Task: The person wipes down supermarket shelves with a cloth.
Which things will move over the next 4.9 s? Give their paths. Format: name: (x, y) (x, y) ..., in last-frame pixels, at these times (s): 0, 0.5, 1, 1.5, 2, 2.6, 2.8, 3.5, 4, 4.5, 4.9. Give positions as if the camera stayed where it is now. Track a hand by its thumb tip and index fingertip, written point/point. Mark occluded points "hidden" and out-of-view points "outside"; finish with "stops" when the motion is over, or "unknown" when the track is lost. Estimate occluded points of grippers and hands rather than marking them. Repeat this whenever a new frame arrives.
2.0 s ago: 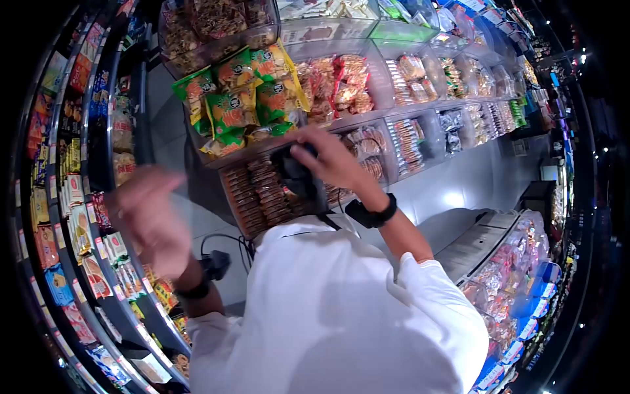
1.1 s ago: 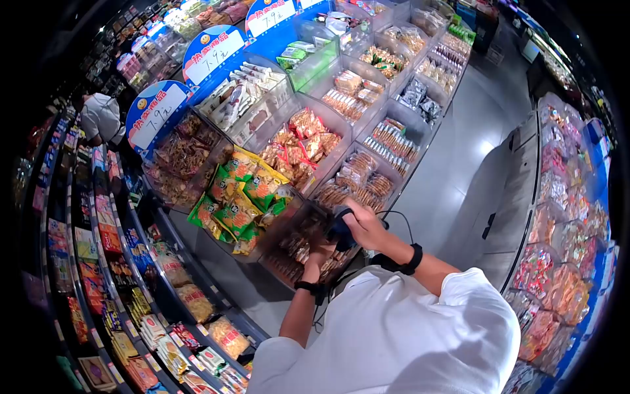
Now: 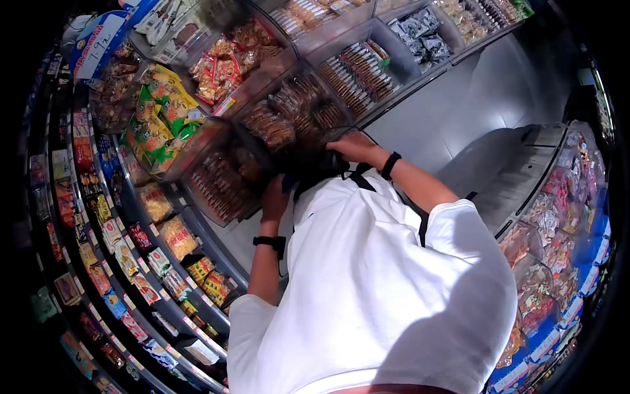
blue and grey cloth: (307, 169) (352, 168) (288, 172) (290, 166) (365, 117) (383, 97) (400, 91) (364, 117) (345, 124) (331, 68) (356, 22)
left hand: (289, 188)/(284, 175) (315, 187)/(303, 193) (292, 179)/(283, 164) (298, 174)/(285, 161) (370, 129)/(357, 112) (385, 116)/(375, 102) (393, 100)/(388, 91) (367, 128)/(362, 123) (324, 137)/(327, 124) (315, 82)/(309, 63) (345, 28)/(336, 12)
right hand: (344, 152)/(329, 148) (363, 157)/(359, 158) (299, 192)/(299, 189) (306, 172)/(301, 169) (377, 125)/(375, 119) (396, 107)/(388, 93) (410, 99)/(405, 83) (372, 117)/(366, 108) (365, 125)/(356, 105) (348, 60)/(329, 46) (369, 28)/(357, 15)

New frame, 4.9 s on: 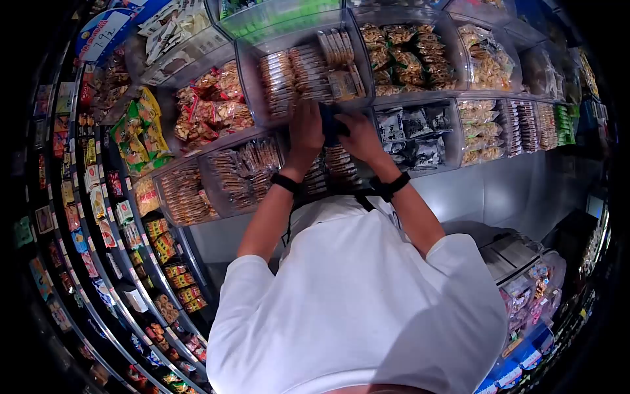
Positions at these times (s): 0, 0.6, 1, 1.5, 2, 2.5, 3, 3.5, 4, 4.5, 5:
blue and grey cloth: (331, 124) (300, 132) (312, 135) (310, 139) (350, 117) (294, 132) (257, 116) (217, 135) (198, 146) (195, 167) (187, 236)
left hand: (318, 125)/(315, 103) (287, 125)/(284, 94) (290, 114)/(306, 78) (288, 121)/(295, 110) (330, 110)/(340, 101) (282, 149)/(281, 132) (82, 299)/(73, 298) (105, 352)/(101, 363) (121, 362)/(120, 378) (135, 371)/(136, 390) (139, 374)/outside
right hand: (340, 137)/(336, 116) (303, 147)/(298, 135) (316, 155)/(317, 158) (315, 161)/(310, 160) (362, 113)/(354, 114) (294, 138)/(298, 136) (260, 145)/(269, 123) (222, 156)/(226, 142) (207, 164)/(216, 150) (200, 177)/(193, 168) (201, 250)/(185, 245)

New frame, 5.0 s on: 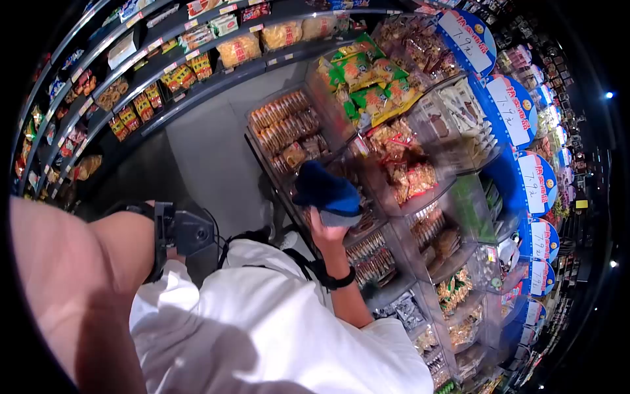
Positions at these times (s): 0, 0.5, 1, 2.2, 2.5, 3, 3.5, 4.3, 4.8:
blue and grey cloth: (328, 193) (305, 212) (106, 120) outside outside outside outside outside outside
left hand: (209, 314)/outside (249, 199)/(278, 157) (152, 169)/(161, 143) outside outside unknown
right hand: (309, 210)/(317, 192) (278, 232)/(325, 213) (105, 132)/(108, 115) outside outside outside outside (101, 2)/outside outside

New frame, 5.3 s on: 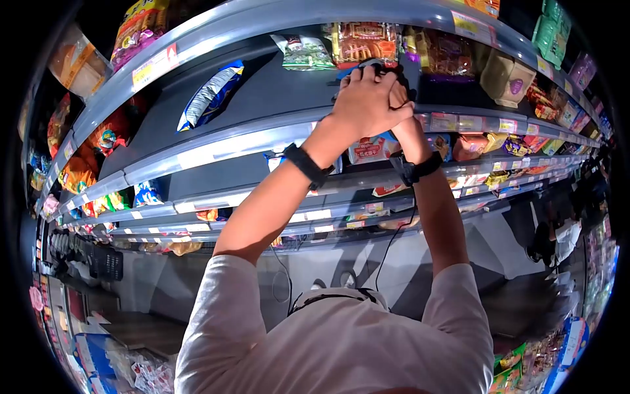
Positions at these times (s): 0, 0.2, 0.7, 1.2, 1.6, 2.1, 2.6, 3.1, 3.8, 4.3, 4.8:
blue and grey cloth: (369, 77) (394, 84) (337, 88) (279, 93) (358, 89) (295, 90) (236, 106) (236, 109) (349, 87) (345, 85) (242, 101)
blue and white snack bag: (211, 96) (211, 96) (211, 96) (211, 96) (211, 96) (211, 96) (211, 96) (210, 96) (211, 88) (222, 83) (235, 70)
left hand: (408, 109)/(388, 77) (430, 118)/(421, 89) (347, 118)/(334, 85) (313, 121)/(294, 87) (390, 126)/(371, 88) (303, 125)/(293, 92) (197, 150)/(195, 126) (177, 144)/(173, 118) (194, 115)/(188, 102) (208, 106)/(201, 92) (219, 94)/(221, 71)
right hand: (362, 100)/(364, 85) (394, 109)/(397, 96) (308, 107)/(312, 89) (257, 121)/(261, 109) (330, 105)/(334, 94) (268, 107)/(273, 94) (220, 125)/(227, 118) (225, 117)/(239, 115) (339, 78)/(354, 83) (327, 82)/(344, 87) (228, 108)/(245, 116)

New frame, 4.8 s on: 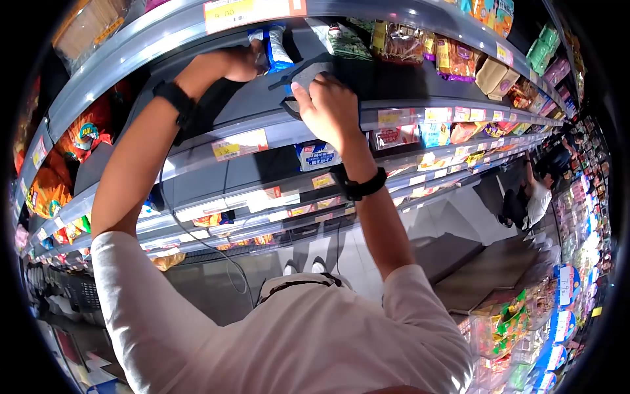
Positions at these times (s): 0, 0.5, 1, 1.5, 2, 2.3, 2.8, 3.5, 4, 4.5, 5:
blue and grey cloth: (313, 81) (403, 77) (288, 82) (317, 99) (274, 210) (198, 200) (250, 113) (161, 130) (239, 200) (251, 170) (226, 171)
left hand: (261, 71)/(258, 46) (324, 296)/(381, 244) outside (328, 318)/(365, 347) (293, 252)/(290, 216) (192, 205)/(163, 189) (262, 118)/(257, 100) (159, 107)/(147, 103) (235, 190)/(227, 190) (258, 171)/(251, 162) (222, 172)/(222, 157)
right hand: (297, 86)/(311, 97) (392, 75)/(389, 68) (271, 103)/(275, 97) (301, 86)/(309, 86) (276, 233)/(274, 219) (282, 221)/(272, 199) (324, 126)/(326, 103) (325, 126)/(327, 103) (325, 128)/(326, 103) (338, 171)/(334, 159) (350, 177)/(360, 161)

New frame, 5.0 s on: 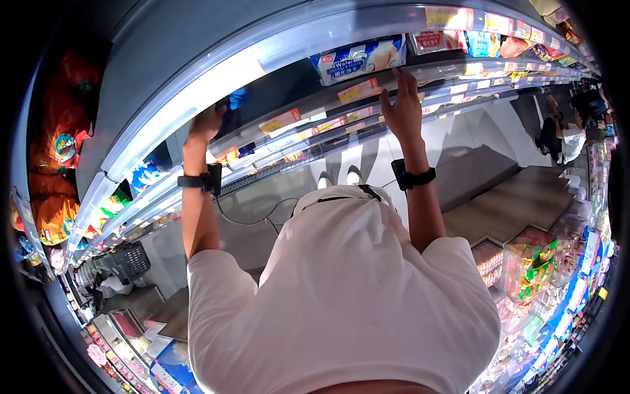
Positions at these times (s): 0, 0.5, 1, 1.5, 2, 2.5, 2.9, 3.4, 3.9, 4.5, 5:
blue and grey cloth: (230, 103) (297, 81) (243, 108) (248, 96) (242, 95) (216, 119) (185, 124) (181, 134) (223, 112) (347, 162) (454, 244)
left hand: (225, 106)/(222, 89) (291, 92)/(292, 76) (238, 123)/(237, 105) (262, 87)/(248, 72) (253, 74)/(241, 57) (221, 119)/(206, 125) (195, 124)/(183, 124) (185, 134)/(175, 136) (231, 118)/(216, 113) (342, 179)/(341, 147) (445, 248)/(463, 223)
right hand: (386, 89)/(397, 69) (383, 91)/(393, 70) (383, 98)/(390, 70) (386, 100)/(390, 71) (383, 101)/(391, 72) (382, 102)/(391, 72) (380, 102)/(390, 72) (386, 102)/(393, 74) (348, 149)/(343, 132) (367, 200)/(374, 173) (448, 258)/(448, 251)

